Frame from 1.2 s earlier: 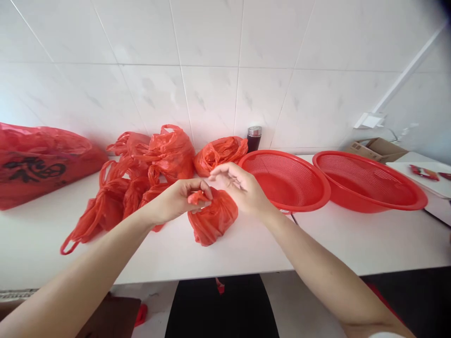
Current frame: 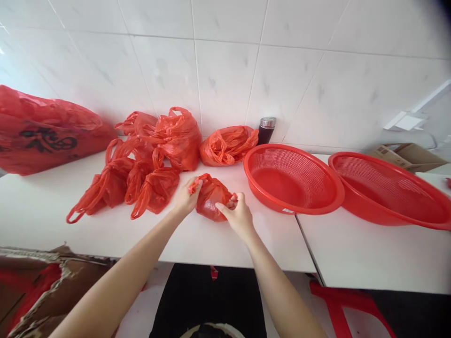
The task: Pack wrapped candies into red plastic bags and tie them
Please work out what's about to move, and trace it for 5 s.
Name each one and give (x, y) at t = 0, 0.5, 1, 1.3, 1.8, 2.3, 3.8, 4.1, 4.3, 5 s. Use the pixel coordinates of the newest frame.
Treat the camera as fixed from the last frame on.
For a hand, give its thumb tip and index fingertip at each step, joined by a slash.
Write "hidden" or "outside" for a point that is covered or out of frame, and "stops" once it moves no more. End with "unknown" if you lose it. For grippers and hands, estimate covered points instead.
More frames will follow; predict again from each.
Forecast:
small red plastic bag of candies: (214, 198) (216, 209) (207, 210) (206, 210) (210, 212) (200, 215) hidden hidden outside outside
left hand: (200, 180)/(204, 182) (196, 193)/(200, 194) (191, 191)/(193, 193) (191, 193)/(193, 195) (198, 190)/(201, 192) (180, 175)/(187, 182) unknown
right hand: (220, 204)/(234, 201) (232, 212)/(237, 207) (230, 204)/(229, 203) (227, 204)/(227, 204) (227, 205)/(226, 205) (217, 224)/(220, 231) unknown

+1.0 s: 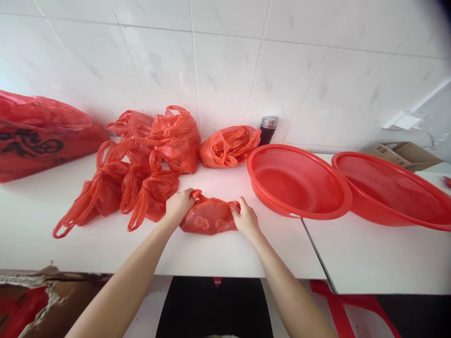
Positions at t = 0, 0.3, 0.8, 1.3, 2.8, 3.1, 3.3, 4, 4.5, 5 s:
small red plastic bag of candies: (209, 215) (208, 215) (212, 217) (202, 221) hidden hidden outside outside hidden hidden
small red plastic bag of candies: (101, 193) (101, 193) (101, 193) (101, 193) (101, 193) (101, 193) (101, 193) (101, 193) (101, 193) (94, 205)
left hand: (192, 197)/(194, 197) (192, 198)/(194, 200) (200, 196)/(202, 197) (180, 180)/(188, 186) unknown
right hand: (233, 209)/(233, 208) (231, 209)/(230, 209) (230, 210)/(230, 210) (223, 234)/(227, 240) unknown

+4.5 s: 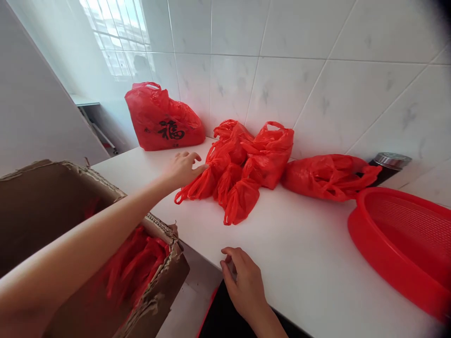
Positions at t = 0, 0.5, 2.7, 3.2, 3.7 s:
small red plastic bag of candies: (202, 183) (199, 185) hidden hidden (47, 250)
left hand: (206, 165)/(199, 161) (205, 171)/(199, 171) unknown

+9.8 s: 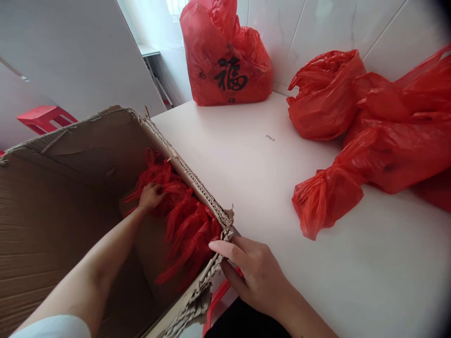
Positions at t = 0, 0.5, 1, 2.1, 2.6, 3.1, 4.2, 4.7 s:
small red plastic bag of candies: (169, 194) (170, 187) (174, 186) (175, 190) (177, 190) (172, 192) stops
small red plastic bag of candies: (185, 218) (185, 218) (185, 218) (185, 218) (185, 218) (196, 221) (182, 202) (180, 210)
left hand: (169, 193)/(167, 189) (171, 186)/(169, 182) (174, 185)/(171, 180) (175, 196)/(171, 188) (178, 199)/(174, 194) (195, 220)/(191, 211) (190, 205)/(186, 199) (188, 214)/(187, 211)

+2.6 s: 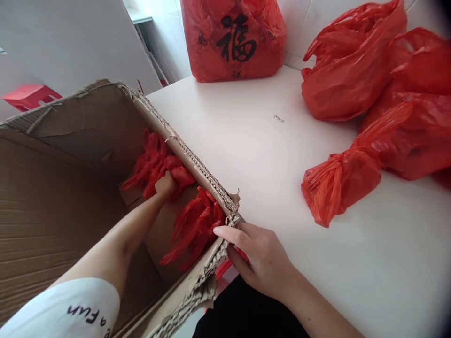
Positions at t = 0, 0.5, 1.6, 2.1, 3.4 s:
small red plastic bag of candies: (194, 211) (194, 206) (177, 187) (170, 197) hidden
left hand: (178, 184)/(173, 180) (195, 205)/(192, 197) (190, 190)/(186, 184) (188, 199)/(188, 196) (283, 118)/(260, 126)

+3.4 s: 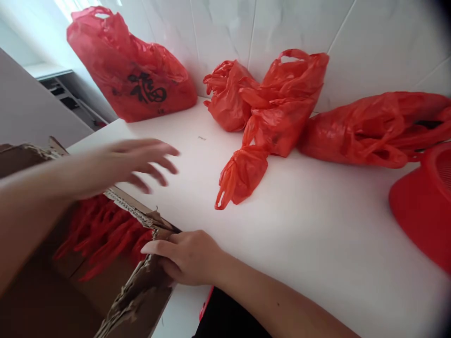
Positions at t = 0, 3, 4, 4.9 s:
red wrapped candy: hidden outside outside (408, 181)
left hand: (163, 152)/(167, 156) (439, 181)/(406, 168) outside/(450, 167) (371, 184)/(363, 168)

